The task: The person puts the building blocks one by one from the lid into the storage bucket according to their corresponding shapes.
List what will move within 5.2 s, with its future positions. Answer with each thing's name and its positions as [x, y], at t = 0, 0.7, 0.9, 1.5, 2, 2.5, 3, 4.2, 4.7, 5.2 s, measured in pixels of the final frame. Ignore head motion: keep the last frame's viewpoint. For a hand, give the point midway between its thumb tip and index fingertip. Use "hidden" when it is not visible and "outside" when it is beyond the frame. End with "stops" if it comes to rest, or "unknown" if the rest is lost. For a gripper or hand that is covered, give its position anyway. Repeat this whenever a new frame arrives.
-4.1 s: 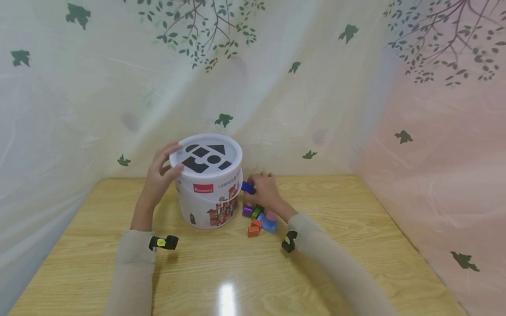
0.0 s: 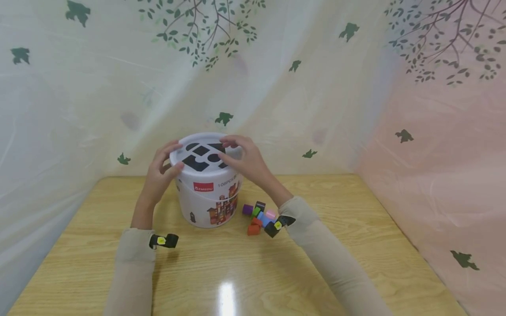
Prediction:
dark brown block: [259, 206] [259, 206] [259, 206] [259, 206] [259, 206] [262, 203] [262, 199] [261, 197] [256, 183] [256, 153]
right hand: [221, 148] [248, 154] [255, 163] [260, 192] [260, 200] [261, 201] [259, 200] [259, 199] [255, 186] [255, 155]

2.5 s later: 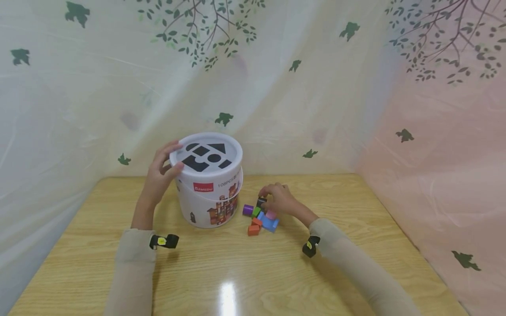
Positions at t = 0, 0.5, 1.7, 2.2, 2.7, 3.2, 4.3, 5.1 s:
dark brown block: [262, 203] [262, 199] [261, 197] [256, 184] [256, 154] [237, 144] [213, 152] [213, 156]
right hand: [261, 201] [260, 200] [259, 199] [255, 186] [255, 155] [237, 145] [214, 153] [214, 153]

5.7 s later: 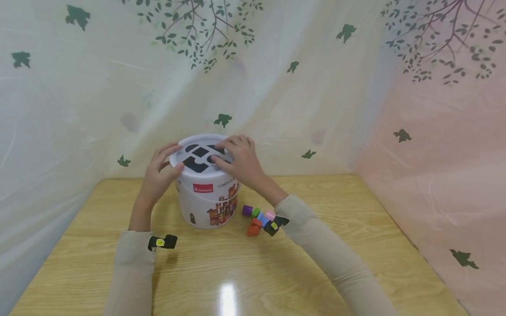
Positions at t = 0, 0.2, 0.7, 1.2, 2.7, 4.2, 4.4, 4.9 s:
purple cylinder block: [247, 211] [247, 211] [247, 211] [247, 211] [247, 210] [245, 210] [245, 208] [247, 188]
right hand: [215, 153] [219, 153] [242, 158] [250, 178] [244, 210] [243, 211] [242, 209] [245, 189]

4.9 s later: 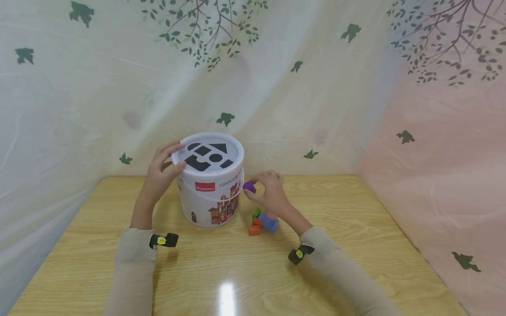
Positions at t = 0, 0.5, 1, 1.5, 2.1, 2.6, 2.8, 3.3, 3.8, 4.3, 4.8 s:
purple cylinder block: [249, 188] [248, 158] [230, 150] [219, 151] [215, 151] [215, 157] hidden hidden hidden hidden hidden
right hand: [247, 188] [246, 159] [229, 150] [218, 150] [215, 151] [214, 150] [215, 150] [221, 150] [250, 155] [265, 190] [265, 209]

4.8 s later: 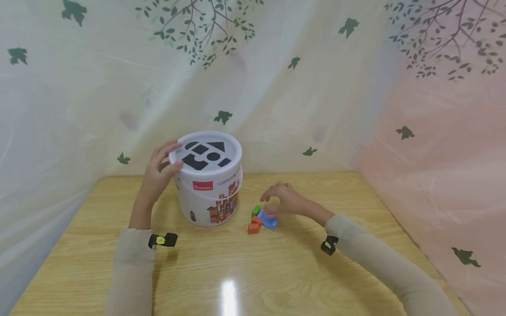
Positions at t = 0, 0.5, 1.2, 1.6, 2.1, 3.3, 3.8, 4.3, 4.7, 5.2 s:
light blue arch block: [267, 220] [267, 220] [266, 223] [266, 222] [267, 224] [234, 162] [209, 149] [197, 151] [192, 155] [190, 158]
right hand: [264, 207] [267, 221] [267, 222] [265, 222] [266, 223] [239, 160] [214, 146] [203, 148] [197, 151] [194, 154]

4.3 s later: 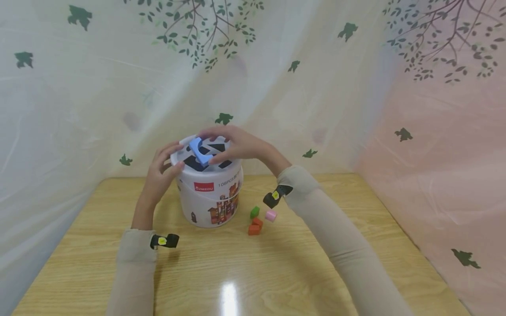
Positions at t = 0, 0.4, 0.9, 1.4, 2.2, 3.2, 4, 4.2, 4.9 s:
light blue arch block: [200, 152] [196, 156] [193, 159] [194, 161] hidden hidden hidden hidden hidden
right hand: [204, 149] [199, 152] [195, 155] [196, 158] [197, 158] [228, 152] [259, 183] [258, 196] [253, 210]

